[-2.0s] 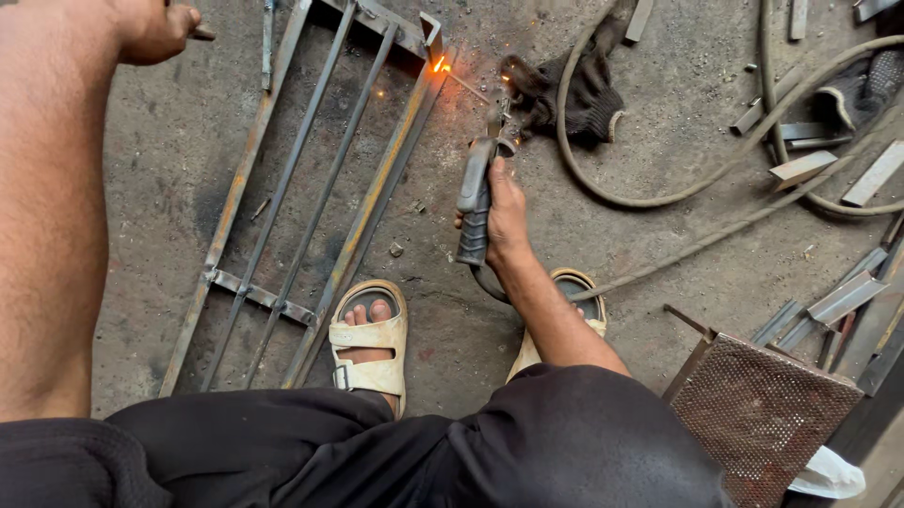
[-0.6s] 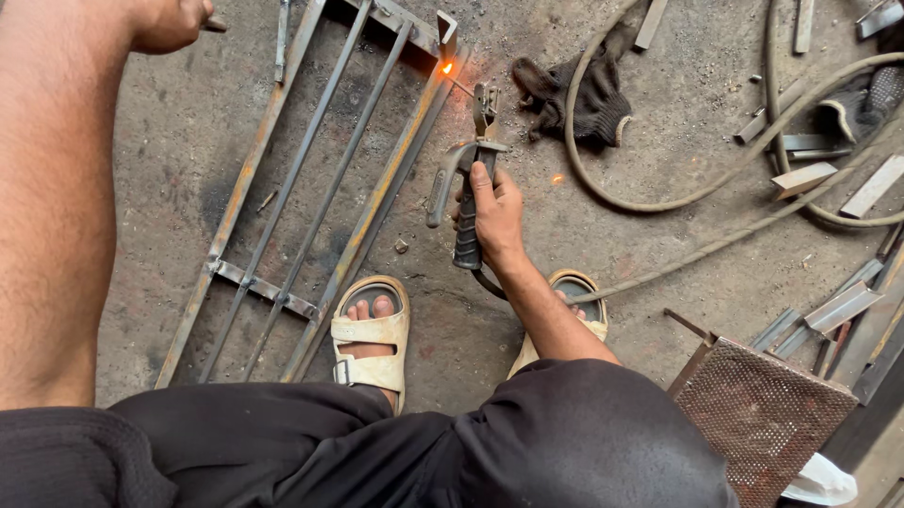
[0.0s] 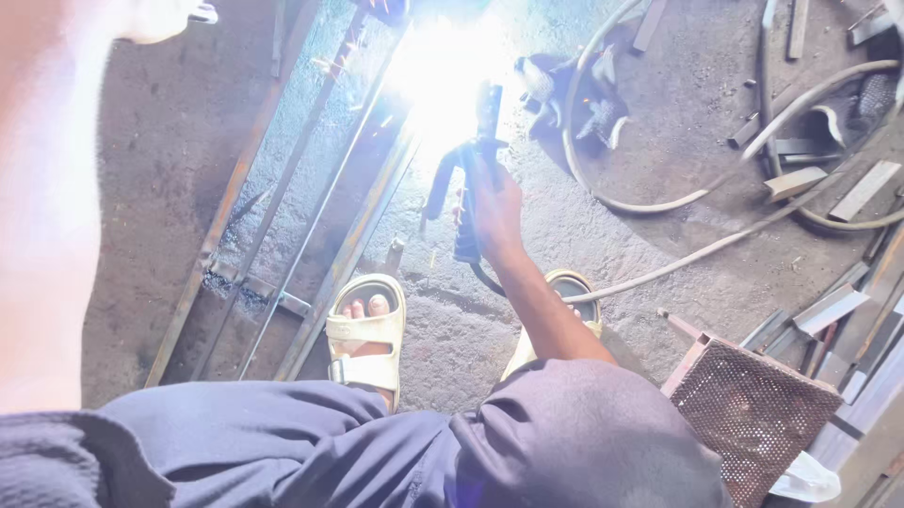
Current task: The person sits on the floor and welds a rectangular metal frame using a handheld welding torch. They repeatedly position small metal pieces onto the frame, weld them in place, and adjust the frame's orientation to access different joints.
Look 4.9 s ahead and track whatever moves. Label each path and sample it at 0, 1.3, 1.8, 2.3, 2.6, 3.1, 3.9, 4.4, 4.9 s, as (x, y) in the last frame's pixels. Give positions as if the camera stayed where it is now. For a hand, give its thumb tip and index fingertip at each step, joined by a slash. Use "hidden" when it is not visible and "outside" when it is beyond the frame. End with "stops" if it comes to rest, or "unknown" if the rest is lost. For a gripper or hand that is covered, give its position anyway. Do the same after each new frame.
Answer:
black welding electrode holder with cable: (477, 181) (441, 107) (424, 112) (423, 115) (420, 115) (435, 111) (438, 98) (461, 13) (457, 27)
right hand: (477, 164)/(470, 171) (439, 150)/(458, 91) (438, 148)/(428, 95) (438, 149)/(432, 90) (433, 147)/(422, 81) (447, 154)/(446, 91) (452, 145)/(455, 92) (453, 31)/outside (437, 32)/(471, 22)

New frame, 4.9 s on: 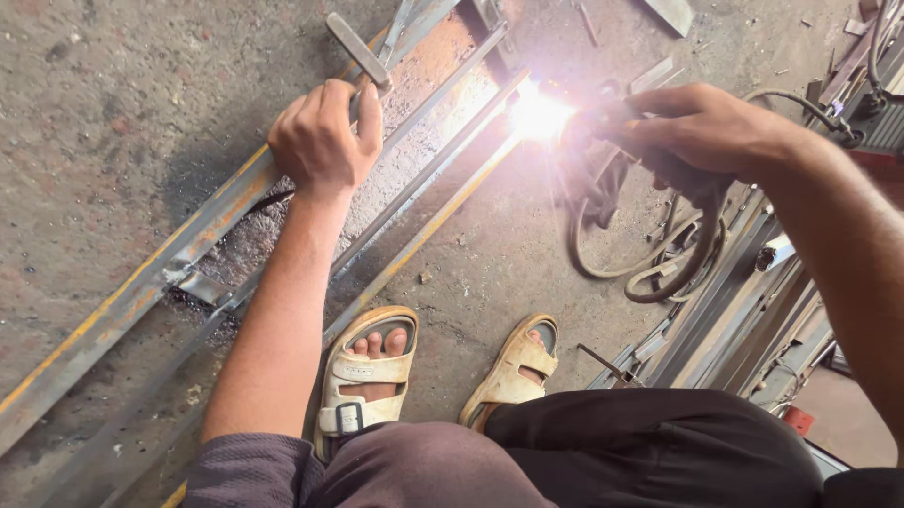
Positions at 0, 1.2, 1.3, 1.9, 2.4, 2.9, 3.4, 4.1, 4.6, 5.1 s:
black welding electrode holder with cable: (629, 130) (598, 254) (570, 265) (567, 250) (567, 232) (566, 241) (582, 258) (719, 165) (659, 54) (604, 60)
rectangular steel frame with rods: (346, 233) (350, 222) (348, 223) (363, 189) (363, 187) (361, 186) (361, 198) (345, 229) stops
left hand: (367, 82)/(349, 104) (363, 84)/(346, 95) (358, 84)/(343, 93) (341, 84)/(325, 93) (344, 86)/(326, 96) (347, 83)/(329, 93) (355, 82)/(336, 95) (370, 86)/(347, 104) stops
right hand: (626, 134)/(625, 123) (615, 276)/(596, 254) (586, 277)/(569, 266) (577, 281)/(568, 244) (567, 267)/(572, 245) (564, 270)/(572, 252) (592, 283)/(582, 256) (800, 239)/(809, 163) (719, 79)/(704, 31) (656, 85)/(645, 42)

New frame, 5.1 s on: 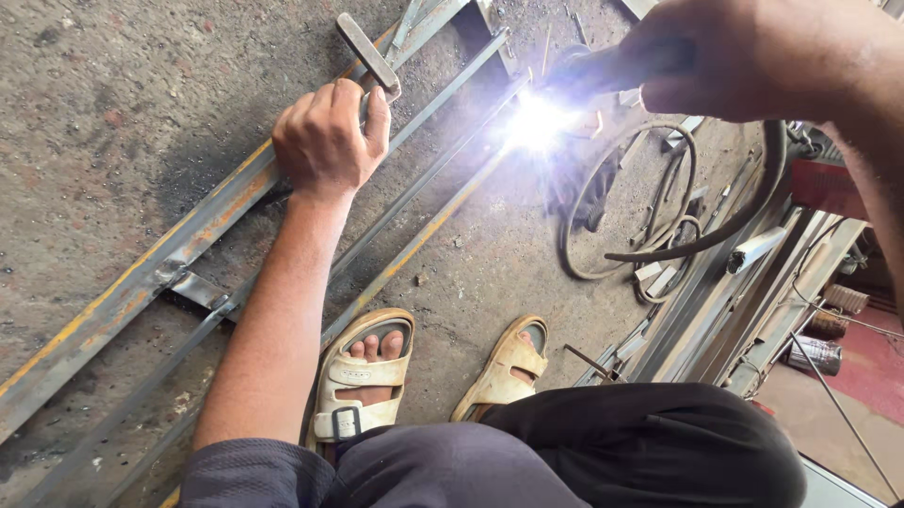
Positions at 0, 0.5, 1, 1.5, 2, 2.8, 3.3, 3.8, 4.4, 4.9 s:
black welding electrode holder with cable: (607, 68) (592, 79) (588, 84) (586, 86) (619, 58) (627, 126) (576, 158) (643, 120) (619, 129) (619, 136)
right hand: (657, 93)/(647, 52) (643, 104)/(626, 65) (633, 111)/(609, 66) (626, 116)/(607, 71) (670, 95)/(639, 65) (633, 173)/(612, 125) (637, 218)/(584, 193) (691, 184)/(686, 142) (665, 183)/(659, 144) (661, 195)/(648, 154)

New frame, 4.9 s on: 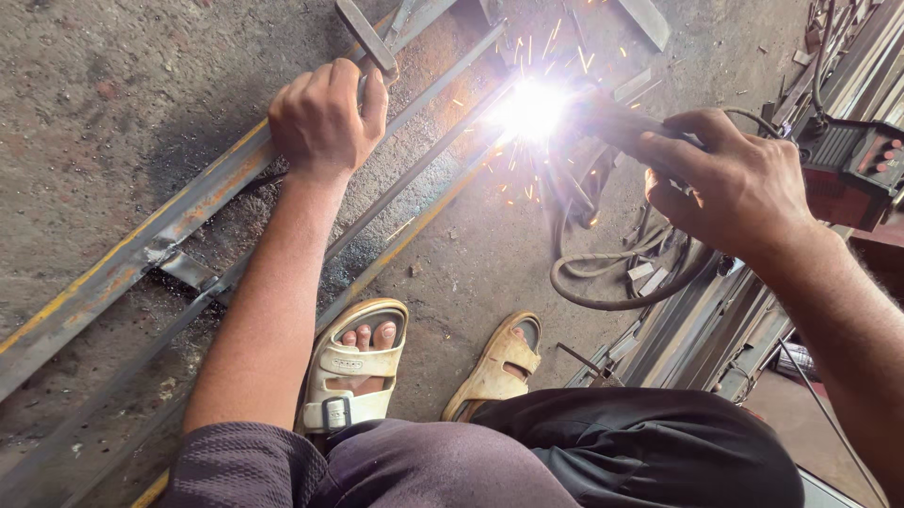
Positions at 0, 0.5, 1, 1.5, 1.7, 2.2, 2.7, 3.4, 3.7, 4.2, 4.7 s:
black welding electrode holder with cable: (614, 124) (631, 99) (618, 113) (618, 120) (651, 128) (750, 197) (658, 248) (628, 254) (598, 198) (594, 177) (596, 172)
rectangular steel frame with rods: (346, 214) (343, 214) (345, 214) (345, 216) (347, 214) (347, 197) (350, 170) (358, 162) (359, 159) stops
left hand: (374, 70)/(350, 90) (373, 71)/(348, 90) (375, 70)/(350, 88) (374, 69)/(351, 90) (374, 71)/(351, 91) (368, 70)/(347, 82) (333, 65)/(315, 74) (326, 62)/(304, 75) stops
right hand: (655, 183)/(643, 142) (676, 161)/(680, 122) (667, 170)/(667, 135) (660, 171)/(656, 136) (674, 162)/(677, 128) (759, 246)/(779, 230) (665, 293)/(677, 276) (620, 281)/(641, 273) (615, 234)/(619, 211) (610, 206)/(610, 181) (612, 204)/(612, 177)

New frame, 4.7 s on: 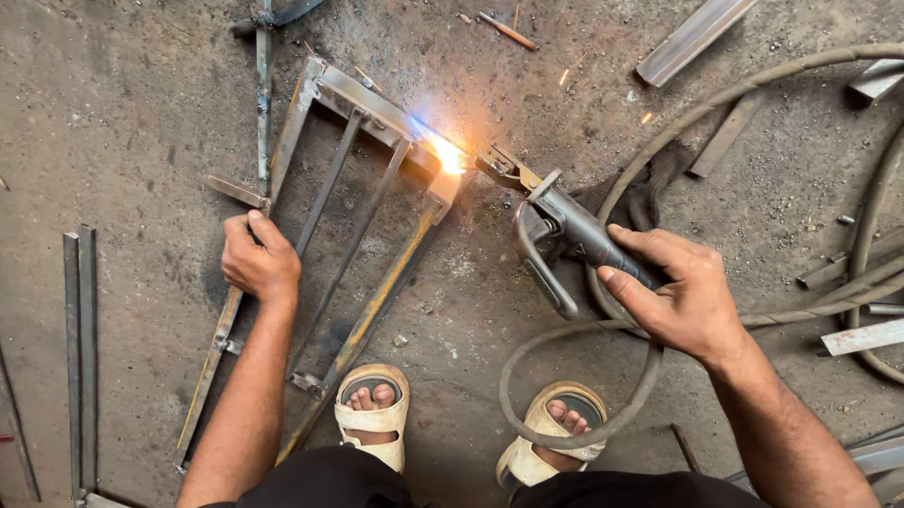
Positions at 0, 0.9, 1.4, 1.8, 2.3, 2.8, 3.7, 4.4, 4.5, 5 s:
black welding electrode holder with cable: (573, 229) (572, 233) (559, 285) (505, 276) (493, 273) (505, 276) (493, 279) stops
left hand: (256, 210)/(254, 223) (259, 206)/(254, 219) (257, 199)/(254, 208) (284, 241)/(264, 235) (283, 242)/(265, 239) stops
right hand: (605, 276)/(614, 229) (607, 278)/(618, 235) (536, 330)/(546, 304) (484, 325)/(503, 289) stops

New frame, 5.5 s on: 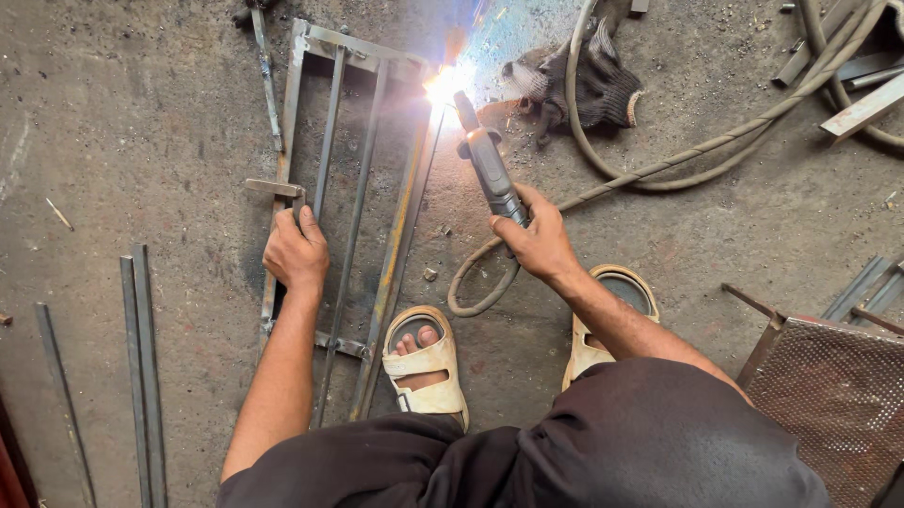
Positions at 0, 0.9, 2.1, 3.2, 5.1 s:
black welding electrode holder with cable: (489, 168) (490, 168) (560, 163) outside (597, 146)
rectangular steel frame with rods: (340, 203) (339, 207) (350, 223) (302, 206) hidden
left hand: (306, 208)/(294, 216) (306, 208)/(293, 214) (316, 209)/(304, 212) (266, 190)/(252, 207) unknown
right hand: (492, 219)/(501, 188) (491, 221)/(501, 189) (521, 221)/(555, 147) (636, 96)/(713, 30) outside

